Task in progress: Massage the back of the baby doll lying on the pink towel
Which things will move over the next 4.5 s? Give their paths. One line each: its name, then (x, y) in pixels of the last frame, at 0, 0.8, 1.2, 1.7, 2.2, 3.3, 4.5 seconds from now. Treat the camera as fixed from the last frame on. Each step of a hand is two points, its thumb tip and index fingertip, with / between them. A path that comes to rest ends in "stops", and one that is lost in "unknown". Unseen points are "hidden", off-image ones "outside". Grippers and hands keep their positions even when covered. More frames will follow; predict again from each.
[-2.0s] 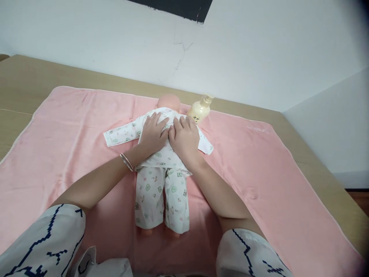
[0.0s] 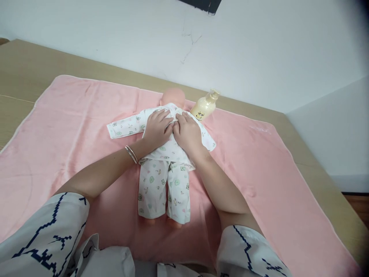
left hand: (171, 123)/(173, 121) (170, 124)/(173, 121) (169, 123)/(170, 113) (166, 125)/(171, 121) (166, 124)/(167, 114) (169, 124)/(171, 118) (171, 123)/(172, 114)

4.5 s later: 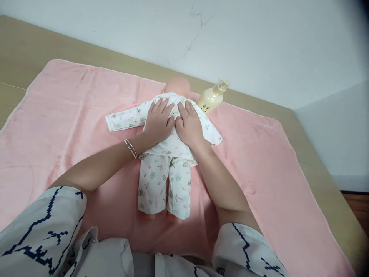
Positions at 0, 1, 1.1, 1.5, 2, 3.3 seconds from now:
left hand: (173, 116)/(175, 106) (172, 114)/(171, 105) (171, 114)/(171, 104) (171, 114)/(170, 102) (171, 112)/(170, 105) (196, 54)/(214, 63)
right hand: (179, 117)/(178, 103) (190, 112)/(185, 100) (183, 113)/(179, 100) (180, 115)/(177, 100) (175, 119)/(171, 107) (211, 97)/(221, 75)

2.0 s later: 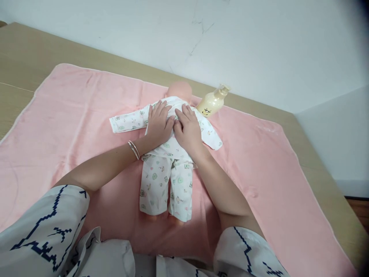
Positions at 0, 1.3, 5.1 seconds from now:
left hand: (174, 115)/(173, 108) (199, 59)/(217, 68) (176, 102)/(179, 103)
right hand: (177, 121)/(174, 110) (213, 101)/(223, 79) (182, 121)/(168, 100)

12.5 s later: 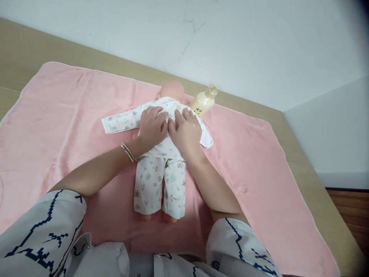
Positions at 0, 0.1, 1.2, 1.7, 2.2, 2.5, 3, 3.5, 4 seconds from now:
left hand: (164, 119)/(167, 115) (164, 119)/(167, 115) (165, 120)/(169, 120) (165, 119)/(170, 116) (163, 118)/(161, 104) (163, 118)/(162, 104) (164, 117)/(166, 106) (189, 104)/(196, 91) (205, 80)/(211, 77)
right hand: (172, 120)/(175, 110) (172, 120)/(175, 110) (172, 122)/(169, 122) (171, 123)/(173, 112) unknown

